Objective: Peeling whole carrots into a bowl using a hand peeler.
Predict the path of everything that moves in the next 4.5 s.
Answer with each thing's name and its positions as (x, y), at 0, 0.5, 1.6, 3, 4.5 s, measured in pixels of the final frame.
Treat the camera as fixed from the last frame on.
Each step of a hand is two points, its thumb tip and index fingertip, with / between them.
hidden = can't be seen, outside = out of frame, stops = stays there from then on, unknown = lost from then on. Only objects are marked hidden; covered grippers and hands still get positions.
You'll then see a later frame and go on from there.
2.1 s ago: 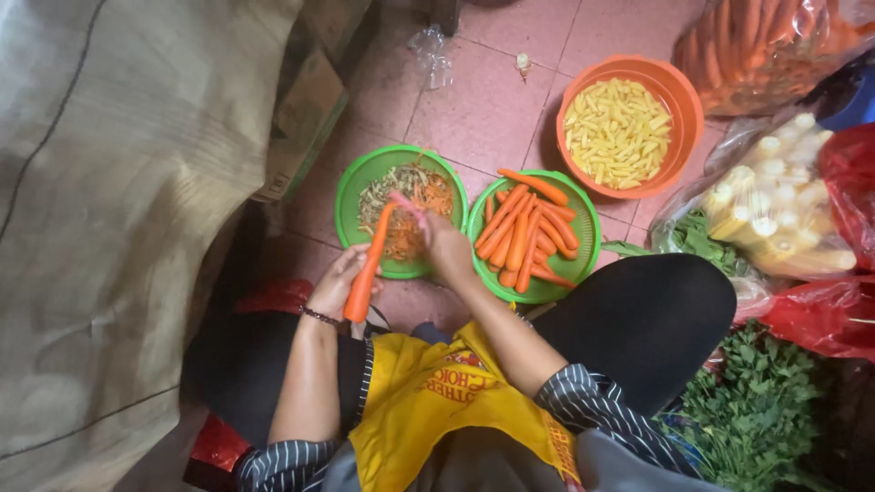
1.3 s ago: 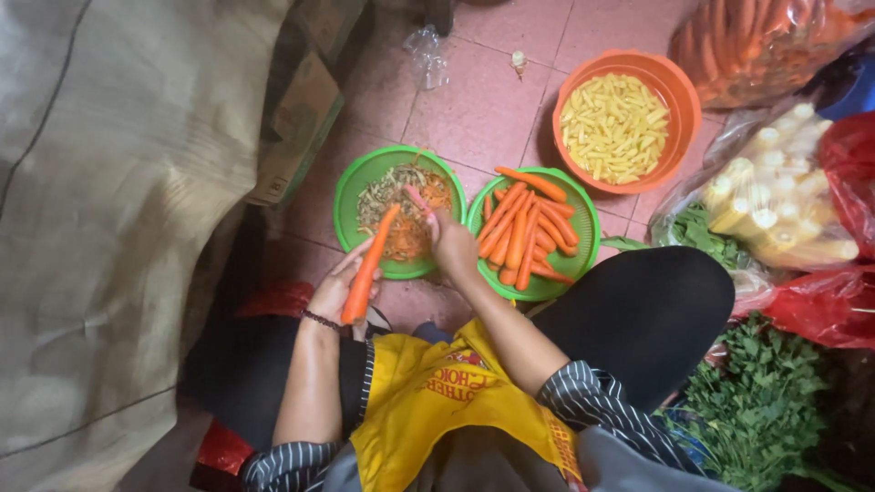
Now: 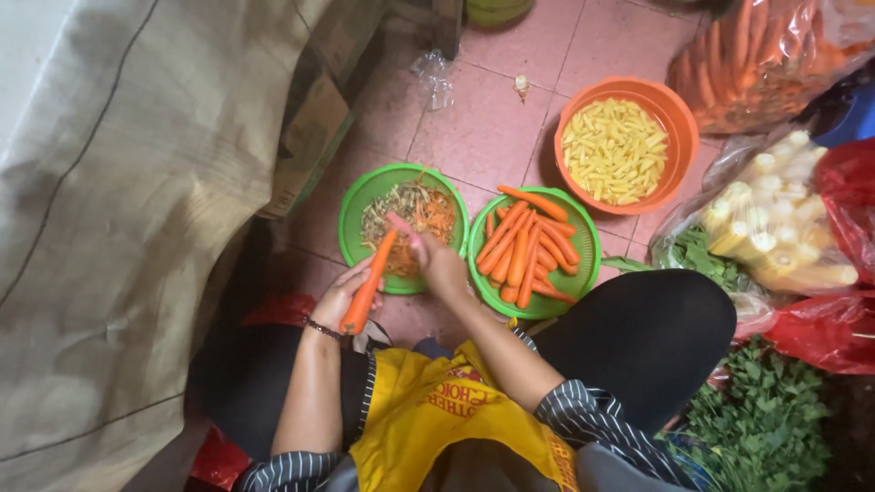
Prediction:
pink hand peeler: (406, 231) (394, 249) (424, 222) (437, 216) (382, 267)
thick tapered carrot: (369, 283) (379, 283) (399, 230) (405, 275) (374, 249)
left hand: (366, 272)/(378, 254) (372, 269)/(387, 260) (391, 251)/(401, 240) (390, 292)/(399, 273) (368, 272)/(379, 265)
right hand: (416, 245)/(420, 242) (397, 269)/(390, 253) (428, 239)/(427, 230) (438, 226)/(434, 226) (399, 276)/(397, 268)

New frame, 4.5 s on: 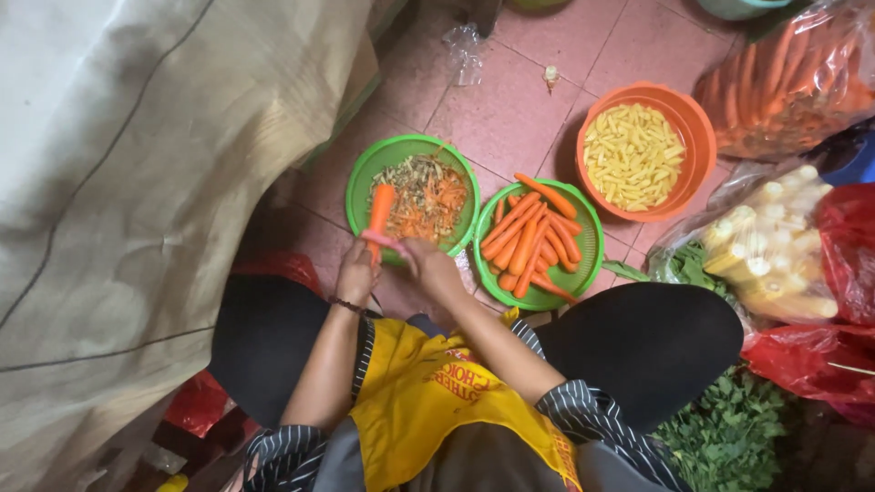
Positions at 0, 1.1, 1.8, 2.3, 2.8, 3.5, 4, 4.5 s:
pink hand peeler: (387, 243) (400, 228) (384, 241) (382, 243) (386, 244) (441, 195) (416, 202) (451, 202)
thick tapered carrot: (377, 225) (384, 223) (379, 221) (379, 223) (383, 222) (401, 233) (393, 234) (413, 241)
left hand: (369, 248)/(381, 242) (372, 243)/(380, 229) (373, 246)/(376, 226) (368, 239)/(377, 224) (368, 236)/(376, 224) (378, 256)/(391, 235) (375, 247)/(387, 232) (401, 261)/(410, 250)
right hand: (404, 255)/(402, 247) (418, 235)/(419, 236) (401, 252)/(402, 245) (403, 248)/(408, 247) (407, 246)/(411, 242) (450, 204)/(453, 206) (428, 218)/(433, 214) (433, 216)/(441, 202)

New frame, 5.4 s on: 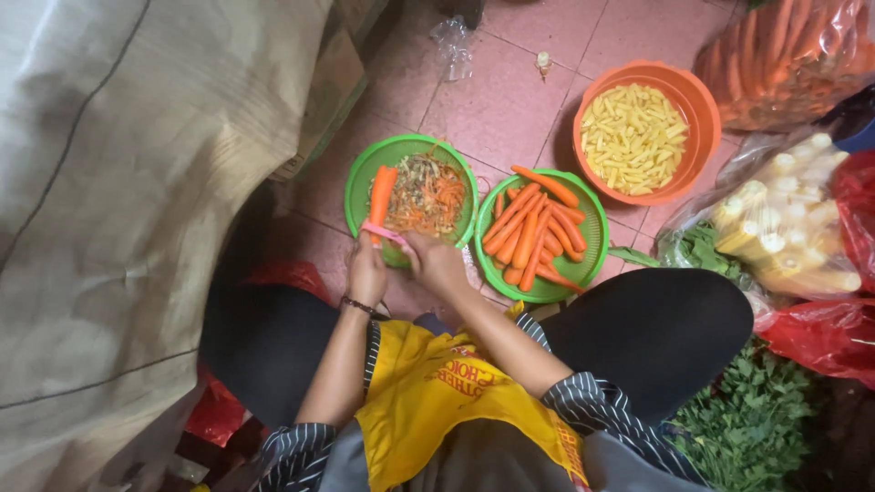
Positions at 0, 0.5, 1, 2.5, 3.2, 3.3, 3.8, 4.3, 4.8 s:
pink hand peeler: (387, 234) (411, 204) (448, 184) (389, 228) (450, 189) (423, 199) (436, 187) (436, 189) (423, 197)
thick tapered carrot: (380, 208) (383, 207) (399, 219) (379, 217) (409, 230) (388, 225) (407, 230) (408, 234) (396, 242)
left hand: (374, 248)/(369, 219) (380, 245)/(372, 218) (391, 252)/(383, 227) (379, 252)/(374, 225) (395, 263)/(397, 245) (381, 253)/(383, 244) (390, 261)/(396, 243) (389, 263)/(401, 245) (388, 249)/(397, 235)
right hand: (408, 242)/(410, 235) (425, 219)/(426, 208) (452, 197)/(455, 196) (404, 238)/(402, 236) (457, 203)/(459, 200) (436, 217)/(439, 212) (448, 205)/(451, 203) (446, 202)/(448, 198) (424, 215)/(424, 201)

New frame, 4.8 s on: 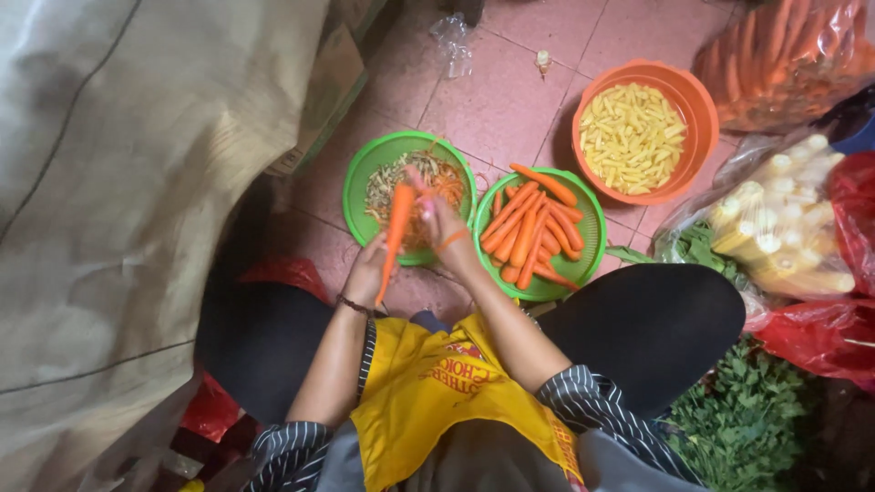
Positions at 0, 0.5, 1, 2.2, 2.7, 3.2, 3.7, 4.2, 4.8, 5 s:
pink hand peeler: (421, 194) (426, 185) (392, 217) (395, 222) (439, 187) (442, 186) (414, 195) (393, 217) (439, 188) (430, 194)
thick tapered carrot: (394, 239) (404, 230) (384, 215) (375, 223) (390, 230) (402, 233) (388, 228) (385, 216) (413, 235) (389, 229)
left hand: (386, 246)/(395, 232) (392, 253)/(397, 233) (371, 237)/(380, 223) (368, 237)/(380, 239) (380, 245)/(391, 242) (393, 257)/(401, 241) (383, 261)/(393, 230) (375, 243)/(382, 228) (392, 257)/(405, 244) (376, 246)/(388, 238)
right hand: (422, 212)/(422, 198) (438, 200)/(438, 190) (409, 232)/(405, 219) (410, 231)/(407, 225) (445, 203)/(445, 196) (449, 198)/(452, 195) (426, 210)/(427, 204) (407, 229)/(407, 220) (449, 200)/(453, 199) (441, 206)/(444, 204)

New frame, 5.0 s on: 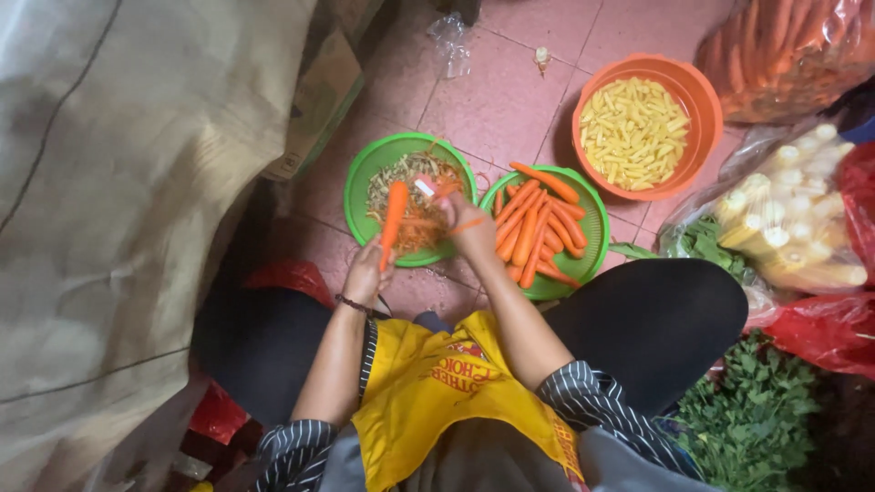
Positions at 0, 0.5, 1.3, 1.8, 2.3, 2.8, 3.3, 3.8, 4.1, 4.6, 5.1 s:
pink hand peeler: (431, 191) (428, 187) (446, 185) (399, 216) (402, 217) (437, 209) (428, 195) (431, 205) (445, 191) (440, 205) (447, 206)
thick tapered carrot: (391, 227) (399, 220) (404, 219) (391, 212) (384, 219) (382, 220) (404, 223) (391, 224) (420, 215) (408, 203) (434, 229)
left hand: (379, 244)/(390, 236) (387, 243)/(392, 224) (391, 247)/(399, 234) (382, 239)/(382, 221) (373, 234)/(384, 224) (368, 229)/(395, 224) (399, 244)/(407, 245) (377, 227)/(402, 231) (405, 233)/(406, 228) (406, 228)/(405, 225) (425, 217)/(411, 204)
right hand: (442, 203)/(445, 201) (439, 200)/(441, 198) (451, 194)/(450, 193) (410, 225)/(412, 216) (412, 227)/(412, 210) (455, 222)/(456, 203) (410, 214)/(422, 193) (440, 222)/(442, 200) (433, 199)/(429, 200) (433, 217)/(431, 210) (426, 228)/(441, 202)

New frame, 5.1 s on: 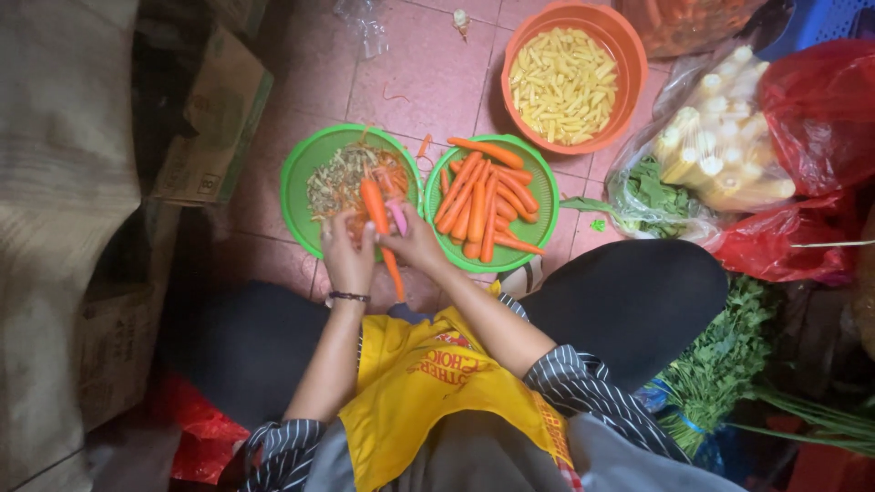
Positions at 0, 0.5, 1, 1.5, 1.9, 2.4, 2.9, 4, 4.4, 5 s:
pink hand peeler: (394, 208) (383, 210) (511, 175) (497, 186) (413, 197) (330, 254) (351, 204) (340, 246) (355, 226) (354, 239)
thick tapered carrot: (383, 235) (384, 214) (515, 187) (502, 207) stops
long slender carrot: (489, 221) (489, 221) (489, 221) (489, 221) (396, 213) (257, 244) (309, 244) (337, 249) (341, 250) (348, 252)
left hand: (371, 225)/(353, 215) (350, 214)/(348, 217) (335, 215)/(323, 196) (338, 220)/(303, 181) (375, 223)/(374, 208) (264, 245)/(264, 238) (308, 250)/(309, 237) (341, 256)/(339, 241) (341, 258)/(341, 244) (347, 263)/(344, 242)
right hand: (376, 234)/(387, 204) (390, 234)/(400, 212) (514, 198)/(519, 187) (490, 211)/(515, 204) (397, 218)/(406, 197) (348, 272)/(343, 260) (362, 219)/(364, 210) (364, 254)/(361, 242) (373, 235)/(374, 226) (371, 258)/(373, 248)

